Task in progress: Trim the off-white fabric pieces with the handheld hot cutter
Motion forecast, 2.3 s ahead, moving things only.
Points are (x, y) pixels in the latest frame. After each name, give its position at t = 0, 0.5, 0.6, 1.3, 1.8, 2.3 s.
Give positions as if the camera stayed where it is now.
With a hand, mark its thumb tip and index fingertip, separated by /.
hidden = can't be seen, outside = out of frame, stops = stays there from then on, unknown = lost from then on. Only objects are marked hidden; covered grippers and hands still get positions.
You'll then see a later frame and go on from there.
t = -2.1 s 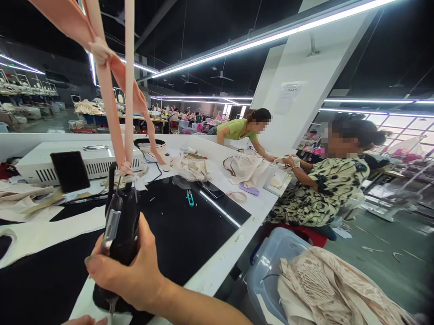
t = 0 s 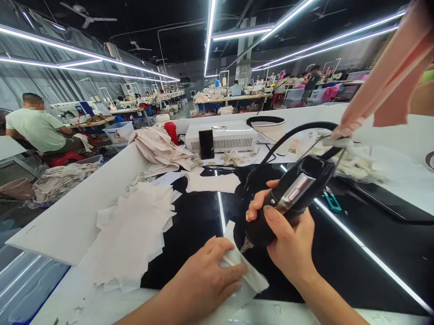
black handheld hot cutter: (292, 197) (287, 202) (290, 205) (296, 204) (284, 199) (278, 195)
left hand: (240, 284)/(249, 268) (245, 300)/(249, 271) (245, 298)/(244, 270) (230, 273)/(236, 263) stops
right hand: (257, 202)/(269, 188) (255, 205)/(266, 191) (255, 208)/(266, 193) (259, 210)/(268, 195) (252, 202)/(261, 190) (247, 198)/(257, 186)

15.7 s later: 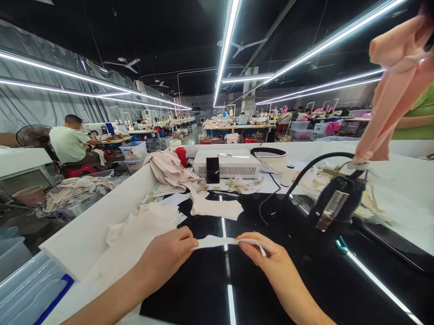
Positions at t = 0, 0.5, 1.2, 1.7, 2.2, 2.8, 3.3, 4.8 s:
black handheld hot cutter: (336, 208) (336, 208) (329, 216) (296, 213) (294, 211) (292, 216) (293, 215) (289, 216)
off-white fabric piece: (222, 241) (227, 283) (235, 299) (223, 303) (219, 305) (216, 300) (216, 303) (215, 306)
left hand: (190, 246)/(194, 255) (226, 283)/(230, 284) (248, 295)/(252, 300) (254, 297)/(255, 305) (257, 298)/(259, 298) (257, 292)/(258, 290) (254, 293)/(257, 288) (253, 296)/(256, 290)

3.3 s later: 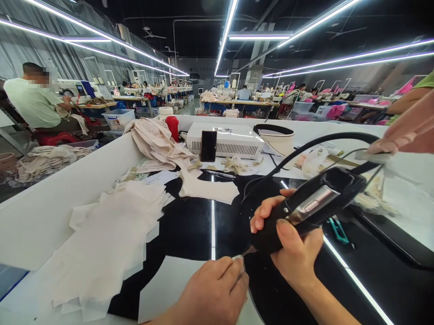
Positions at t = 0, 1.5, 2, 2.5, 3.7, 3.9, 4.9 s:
black handheld hot cutter: (309, 209) (303, 209) (300, 212) (314, 200) (373, 254) (374, 254) (390, 262)
off-white fabric piece: (200, 289) (199, 289) (198, 289) (204, 289) (190, 268) stops
left hand: (242, 281)/(245, 274) (239, 282)/(244, 274) (241, 283)/(243, 274) (232, 268)/(238, 263) (260, 312)/(253, 294) (260, 311)/(253, 292) (255, 305)/(252, 293)
right hand: (275, 215)/(280, 195) (269, 213)/(278, 197) (267, 218)/(274, 197) (268, 210)/(283, 196) (325, 258)/(328, 229) (326, 257)/(328, 227) (335, 260)/(333, 235)

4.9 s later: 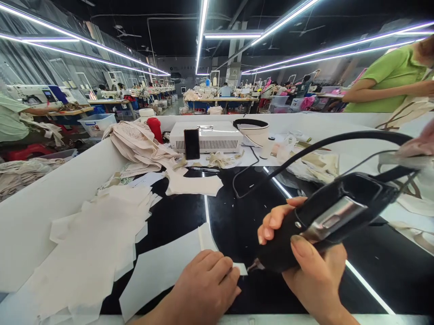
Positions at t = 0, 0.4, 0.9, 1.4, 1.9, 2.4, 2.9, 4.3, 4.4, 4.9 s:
black handheld hot cutter: (327, 221) (319, 222) (334, 227) (299, 214) (302, 215) (317, 219) (320, 226) (324, 230) (320, 230) (298, 194)
off-white fabric piece: (180, 260) (181, 259) (184, 260) (184, 262) (184, 262) (184, 260) (185, 260) (183, 257) (182, 256) (212, 252)
left hand: (240, 281)/(238, 273) (239, 278)/(239, 272) (235, 280)/(238, 276) (237, 282)/(236, 280) (237, 281)/(237, 278) (236, 281)/(238, 278) (237, 282)/(237, 279) (236, 281)/(237, 279) (234, 278)/(237, 278) (201, 263)/(207, 274)
right hand: (287, 226)/(287, 208) (283, 227)/(285, 208) (291, 232)/(293, 213) (268, 219)/(272, 201) (269, 217)/(274, 201) (280, 222)/(283, 204) (285, 233)/(285, 209) (284, 233)/(287, 213) (283, 234)/(286, 213) (263, 201)/(274, 195)

